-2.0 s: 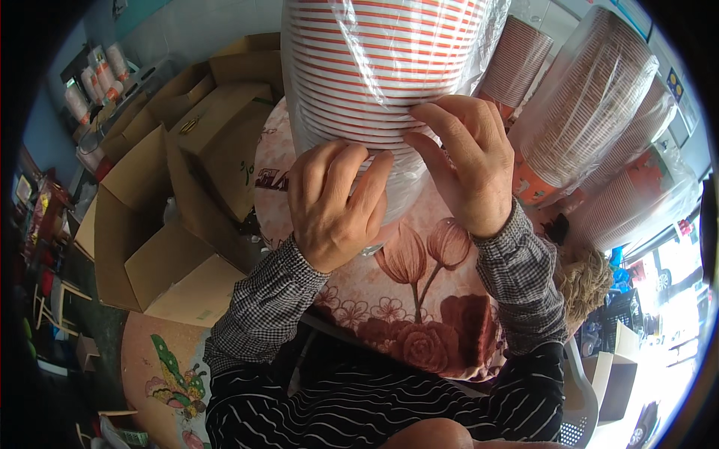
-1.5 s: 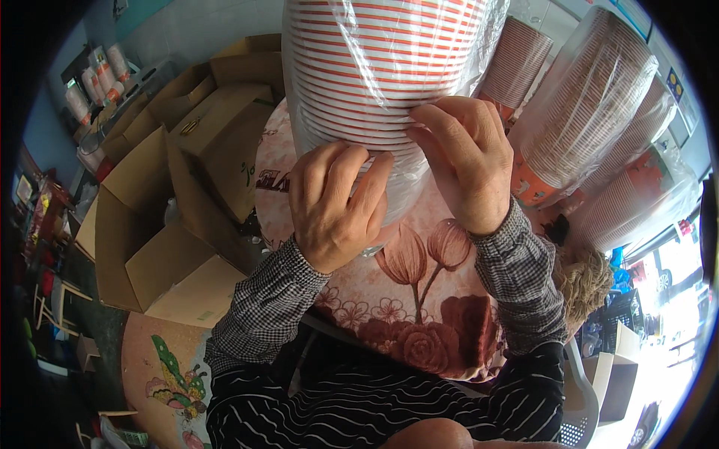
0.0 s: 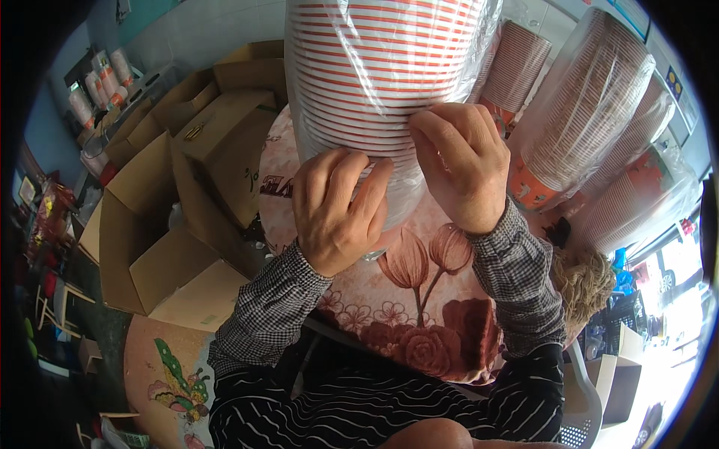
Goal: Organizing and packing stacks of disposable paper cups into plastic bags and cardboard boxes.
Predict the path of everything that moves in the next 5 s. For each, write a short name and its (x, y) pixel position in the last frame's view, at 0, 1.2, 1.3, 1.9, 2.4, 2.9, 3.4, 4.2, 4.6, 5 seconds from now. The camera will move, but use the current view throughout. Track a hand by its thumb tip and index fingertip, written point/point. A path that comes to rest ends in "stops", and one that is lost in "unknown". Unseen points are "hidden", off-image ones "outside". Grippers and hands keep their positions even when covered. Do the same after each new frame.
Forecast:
tall stack of red-and-white paper cups in a clear plastic bag: (373, 99) (375, 104) (375, 103) (375, 89) (383, 72) stops
left hand: (375, 188)/(386, 162) (369, 185)/(383, 161) (369, 185)/(383, 161) (370, 189)/(382, 161) (361, 159)/(376, 125) (360, 154)/(372, 122) (356, 152)/(369, 118) (351, 142)/(367, 113) (354, 137)/(371, 104) (357, 128)/(372, 93)
right hand: (421, 135)/(418, 118) (423, 159)/(410, 121) (423, 158)/(410, 120) (412, 150)/(404, 114) (407, 158)/(403, 118) (401, 160)/(399, 119) stops

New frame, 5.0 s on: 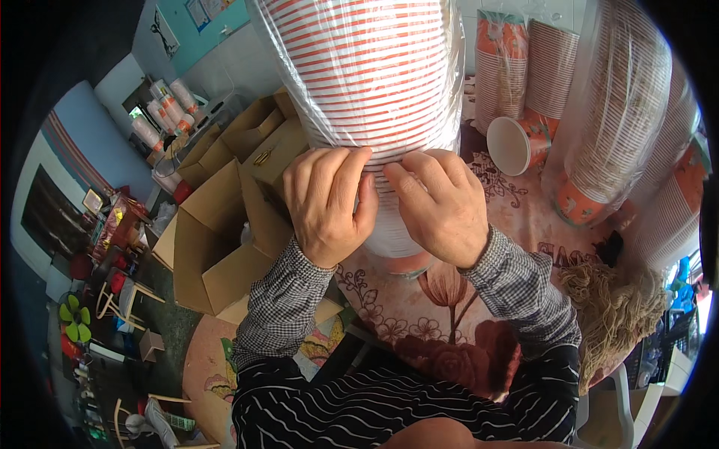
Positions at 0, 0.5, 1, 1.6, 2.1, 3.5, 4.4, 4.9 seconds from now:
left hand: (365, 173)/(368, 145) (364, 168)/(369, 145) (365, 166)/(367, 142) (363, 154)/(364, 128) (359, 148)/(361, 126) (361, 157)/(369, 128) (363, 147)/(369, 124) (364, 148)/(369, 123)

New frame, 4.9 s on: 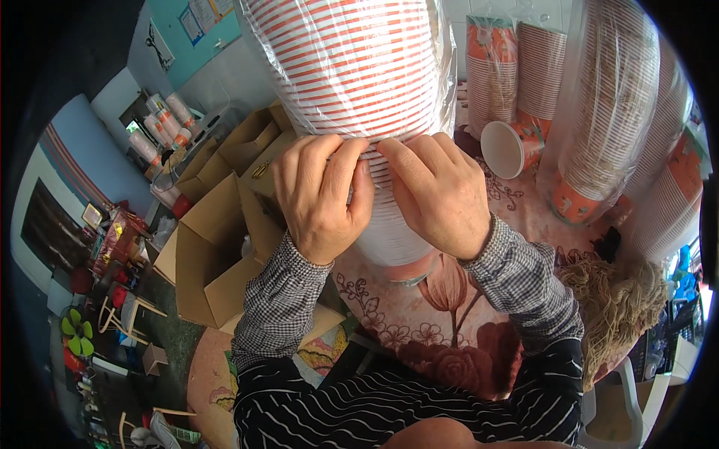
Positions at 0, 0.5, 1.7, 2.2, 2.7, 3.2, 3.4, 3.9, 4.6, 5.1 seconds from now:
tall stack of red-and-white paper cups in a clear plastic bag: (365, 123) (366, 123) (367, 122) (369, 122) (368, 120) (367, 120) (368, 120) (367, 119) (365, 111) (362, 109)
left hand: (358, 161)/(363, 137) (357, 158)/(363, 136) (357, 156)/(359, 123) (353, 143)/(360, 120) (354, 145)/(359, 119) (357, 144)/(357, 107) (359, 139)/(360, 103) (341, 125)/(350, 104) stops
right hand: (400, 171)/(385, 141) (400, 174)/(385, 140) (398, 174)/(385, 141) (401, 176)/(388, 142) (399, 175)/(387, 143) (399, 175)/(388, 143) (400, 175)/(387, 143) (401, 176)/(386, 143) (407, 136)/(392, 101) (407, 125)/(400, 95)

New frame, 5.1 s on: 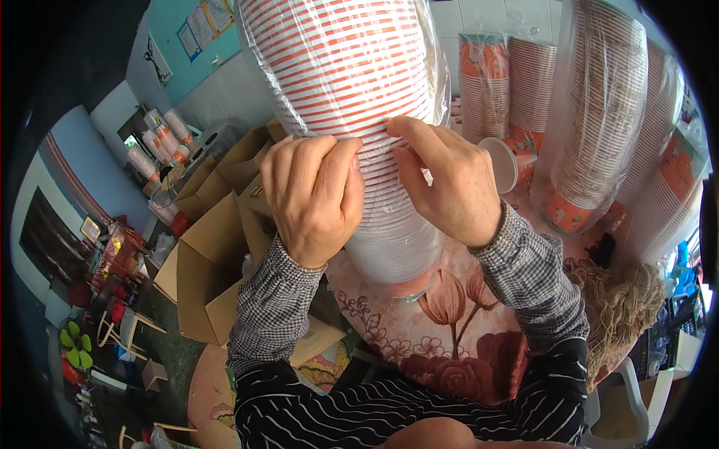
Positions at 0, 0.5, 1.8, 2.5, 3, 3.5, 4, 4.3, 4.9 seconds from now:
tall stack of red-and-white paper cups in a clear plastic bag: (364, 139) (364, 137) (367, 134) (367, 134) (367, 133) (368, 133) (370, 131) (373, 131) (376, 129)
left hand: (348, 155)/(355, 137) (347, 151)/(354, 131) (348, 142)/(355, 114) (349, 140)/(354, 108) (347, 127)/(349, 102) (348, 126)/(355, 96) (355, 120)/(350, 93) (361, 126)/(350, 91) (365, 126)/(350, 89)

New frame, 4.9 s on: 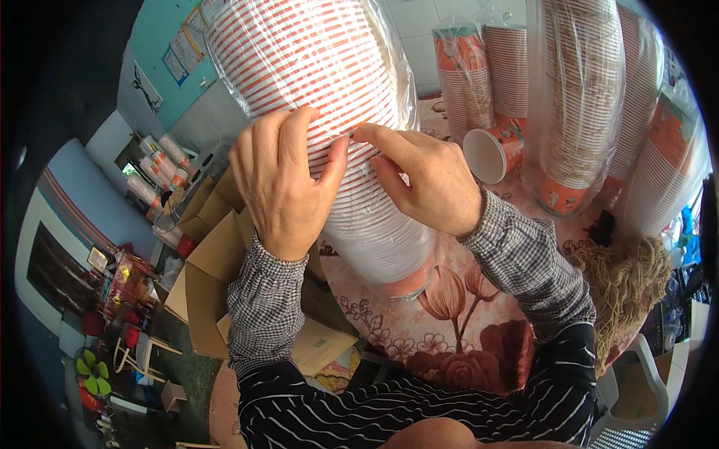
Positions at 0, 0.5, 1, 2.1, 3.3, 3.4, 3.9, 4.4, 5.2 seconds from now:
tall stack of red-and-white paper cups in a clear plastic bag: (344, 139) (333, 140) (329, 143) (329, 143) (333, 140) (332, 141) (332, 139) (334, 137) (333, 133)
left hand: (335, 138)/(313, 105) (333, 143)/(315, 110) (323, 143)/(312, 114) (291, 115)/(299, 91) (295, 114)/(298, 92) (294, 114)/(297, 93) (290, 114)/(295, 90) (283, 108)/(287, 92) (283, 91)/(285, 77)
right hand: (383, 161)/(361, 129) (356, 144)/(340, 114) (361, 124)/(351, 101) (362, 124)/(348, 100) (360, 127)/(350, 103) (359, 128)/(350, 104) (360, 130)/(345, 98) (362, 130)/(345, 98) (356, 116)/(339, 87)

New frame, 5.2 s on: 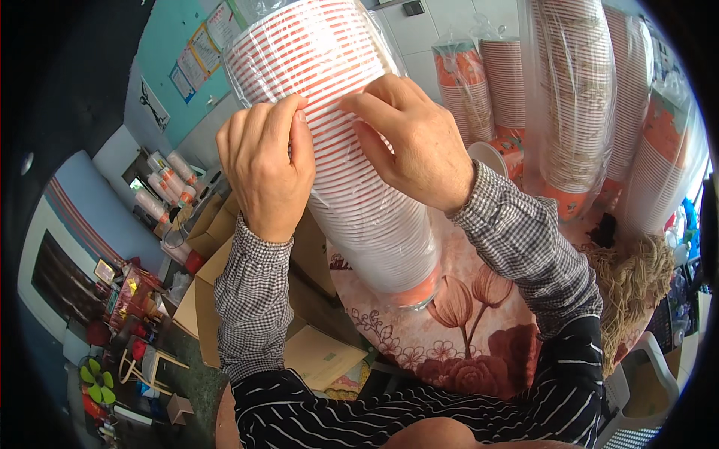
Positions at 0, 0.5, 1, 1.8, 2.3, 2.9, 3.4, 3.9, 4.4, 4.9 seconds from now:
left hand: (300, 110)/(302, 98) (300, 113)/(302, 98) (297, 114)/(299, 101) (290, 105)/(294, 86) (294, 118)/(305, 90) (293, 107)/(294, 78) (284, 90)/(288, 65) (286, 74)/(288, 63) stops
right hand: (366, 133)/(351, 107) (355, 115)/(344, 92) (366, 101)/(350, 75) (362, 98)/(348, 82) (361, 100)/(346, 81) (361, 101)/(346, 81) (362, 100)/(346, 81) (362, 97)/(350, 82) (333, 82)/(318, 59) (335, 74)/(321, 53)

